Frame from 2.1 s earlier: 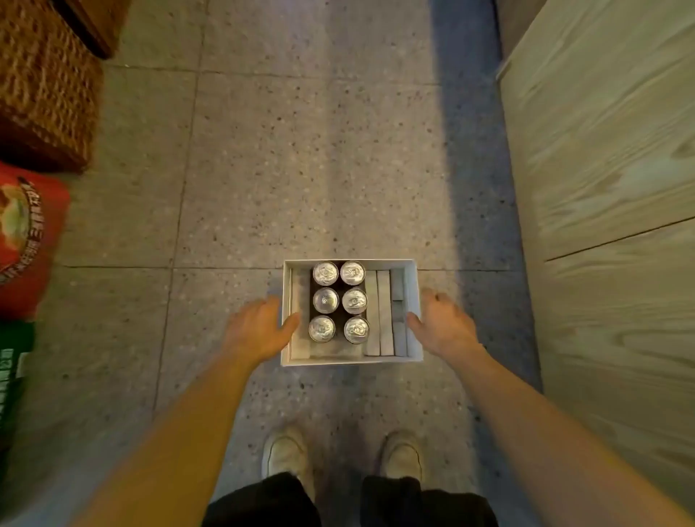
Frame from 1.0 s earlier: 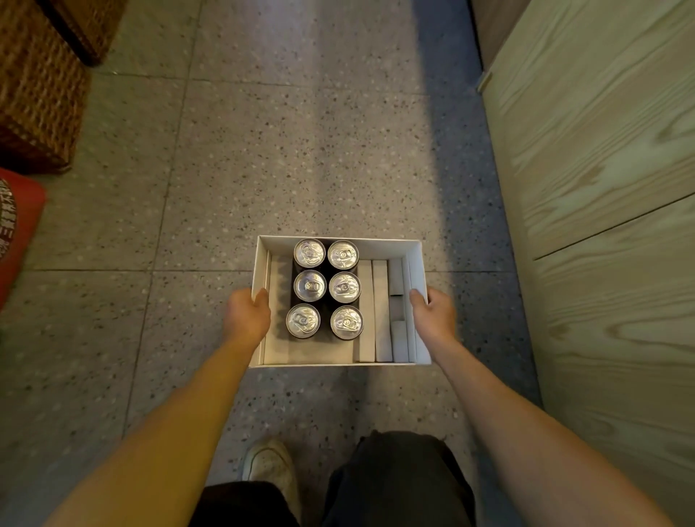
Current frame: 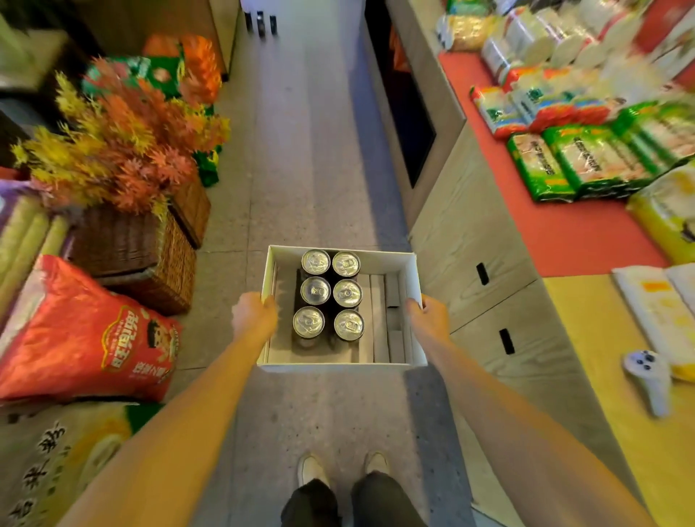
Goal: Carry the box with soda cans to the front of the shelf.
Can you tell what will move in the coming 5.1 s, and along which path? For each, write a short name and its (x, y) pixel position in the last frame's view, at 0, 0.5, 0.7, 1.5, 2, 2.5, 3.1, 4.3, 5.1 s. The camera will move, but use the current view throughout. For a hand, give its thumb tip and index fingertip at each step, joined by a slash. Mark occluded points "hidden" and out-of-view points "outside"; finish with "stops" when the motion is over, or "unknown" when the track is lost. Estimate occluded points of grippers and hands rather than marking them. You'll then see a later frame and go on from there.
white cardboard box: (342, 309) (324, 266) (323, 209) (314, 70) (314, 12) outside outside outside outside
black Pepsi can: (308, 326) (296, 276) (298, 219) (295, 74) (298, 11) outside outside outside outside
black Pepsi can: (349, 328) (329, 277) (328, 221) (317, 79) (317, 18) outside outside outside outside
black Pepsi can: (315, 291) (301, 249) (302, 195) (298, 57) outside outside outside outside outside
black Pepsi can: (347, 294) (328, 250) (325, 197) (317, 61) (316, 2) outside outside outside outside
black Pepsi can: (315, 263) (301, 226) (300, 174) (298, 42) outside outside outside outside outside
black Pepsi can: (345, 265) (326, 227) (324, 176) (315, 46) outside outside outside outside outside
left hand: (265, 298)/(269, 313) (261, 254)/(264, 265) (266, 202)/(269, 211) (272, 59)/(271, 70) (279, 2)/(278, 11) outside outside outside outside
right hand: (410, 302)/(415, 314) (385, 258)/(390, 262) (378, 206)/(383, 208) (354, 66)/(351, 72) (351, 6)/(349, 2) outside outside outside outside

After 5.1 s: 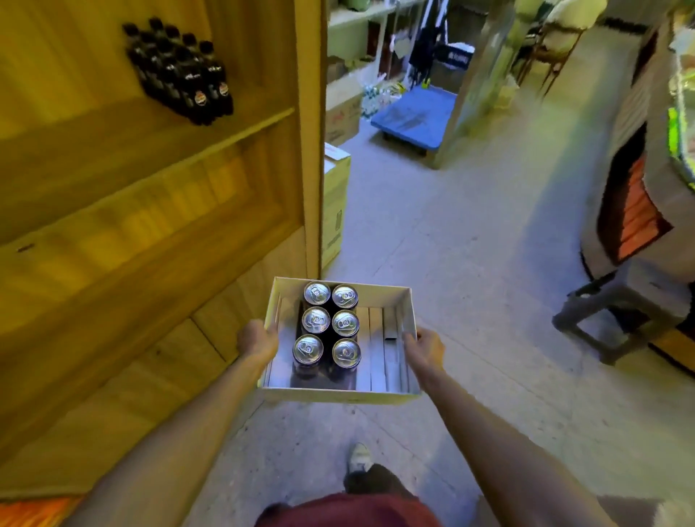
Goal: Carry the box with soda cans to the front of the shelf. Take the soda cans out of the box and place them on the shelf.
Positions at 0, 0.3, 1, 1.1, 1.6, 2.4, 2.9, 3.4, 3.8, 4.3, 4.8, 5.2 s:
white cardboard box: (341, 339) (296, 334) (198, 384) (200, 389) (223, 401) (248, 420) (238, 412) stops
black Pepsi can: (307, 354) (272, 357) (152, 423) (155, 428) (197, 433) (237, 444) (225, 436) (224, 435) (224, 436) (225, 435) (217, 431) (150, 395)
black Pepsi can: (345, 359) (308, 345) (194, 390) (196, 393) (223, 408) (252, 427) (241, 420) (240, 419) (238, 421) (238, 421) (231, 417) (177, 375)
black Pepsi can: (315, 321) (265, 324) (135, 394) (138, 399) (183, 415) (227, 431) (216, 424) stops
black Pepsi can: (345, 325) (295, 315) (168, 368) (169, 372) (203, 393) (239, 418) (229, 410) stops
black Pepsi can: (316, 294) (256, 298) (112, 372) (116, 379) (166, 400) (216, 422) (207, 414) stops
black Pepsi can: (344, 297) (285, 290) (147, 349) (146, 355) (186, 381) (228, 409) (219, 401) stops
left hand: (274, 323)/(270, 338) (221, 348)/(218, 363) (85, 440)/(80, 454) (92, 443)/(88, 460) (154, 446)/(157, 456) (211, 451)/(214, 457) (201, 441)/(205, 447) (200, 440)/(207, 444) (219, 436)/(205, 434) (233, 436)/(217, 432) (228, 430)/(215, 424) (166, 395)/(145, 384)
right hand: (407, 335)/(406, 350) (350, 300)/(353, 313) (229, 325)/(232, 336) (226, 325)/(227, 336) (241, 357)/(243, 364) (264, 392)/(265, 398) (255, 386)/(257, 391) (253, 385)/(252, 389) (243, 412)/(241, 394) (240, 429)/(237, 414) (232, 425)/(230, 412) (179, 383)/(175, 362)

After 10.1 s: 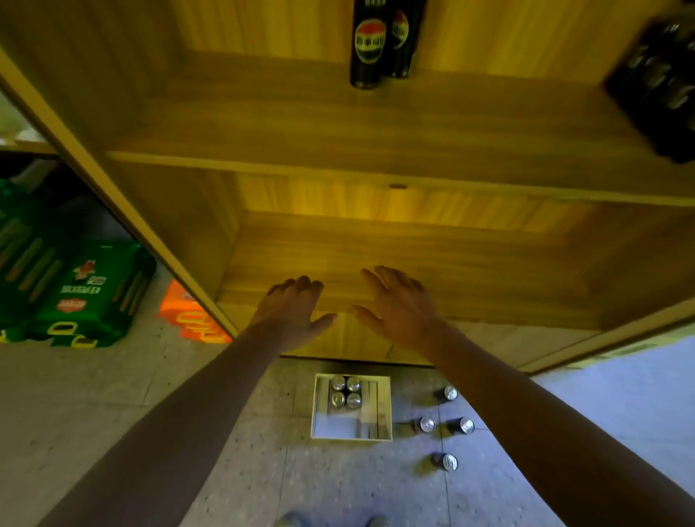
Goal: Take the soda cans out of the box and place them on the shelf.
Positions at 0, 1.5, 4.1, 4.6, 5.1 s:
black Pepsi can: (338, 400) (337, 406) (393, 52) (384, 47) (376, 22)
black Pepsi can: (354, 401) (352, 403) (437, 68) (427, 58) (416, 19)
left hand: (336, 318)/(320, 294) (341, 408)/(336, 390) (409, 62)/(397, 22) (393, 51)/(389, 14) (387, 17)/outside
right hand: (355, 311)/(366, 273) (348, 408)/(358, 396) (437, 77)/(449, 26) (417, 64)/(432, 37) (407, 15)/(422, 3)

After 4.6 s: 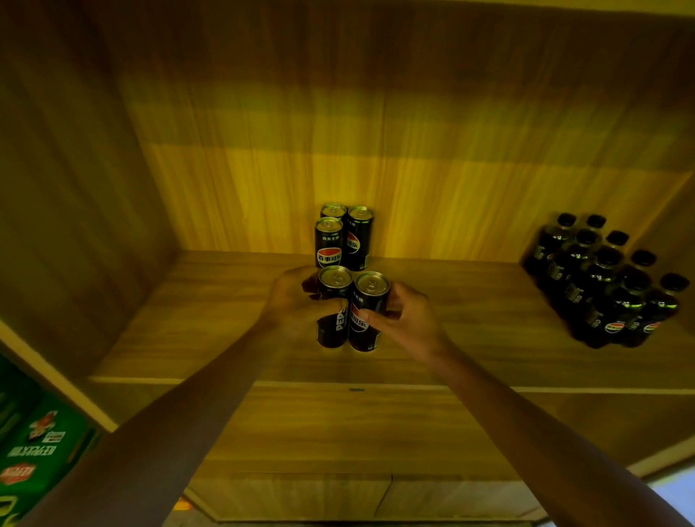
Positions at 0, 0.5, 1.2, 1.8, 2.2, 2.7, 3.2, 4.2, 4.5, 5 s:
black Pepsi can: (333, 308) (330, 272) (327, 272) (329, 256) stops
black Pepsi can: (367, 312) (362, 262) (359, 256) (360, 245) stops
left hand: (342, 304)/(337, 279) (338, 266)/(329, 248) (334, 267)/(326, 247) (318, 315)/(303, 278) (297, 390)/(285, 337) outside/(241, 495) outside outside outside outside
right hand: (361, 315)/(371, 291) (354, 259)/(366, 245) (350, 253)/(363, 239) (366, 294)/(381, 266) (340, 371)/(352, 318) outside/(296, 476) outside outside outside outside

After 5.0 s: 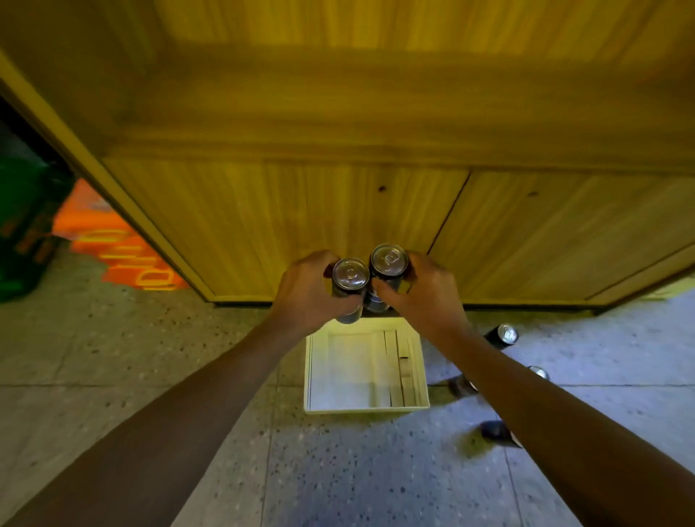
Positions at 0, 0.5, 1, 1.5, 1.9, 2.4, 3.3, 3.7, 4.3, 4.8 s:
black Pepsi can: (386, 275) hidden hidden hidden hidden outside outside outside stops

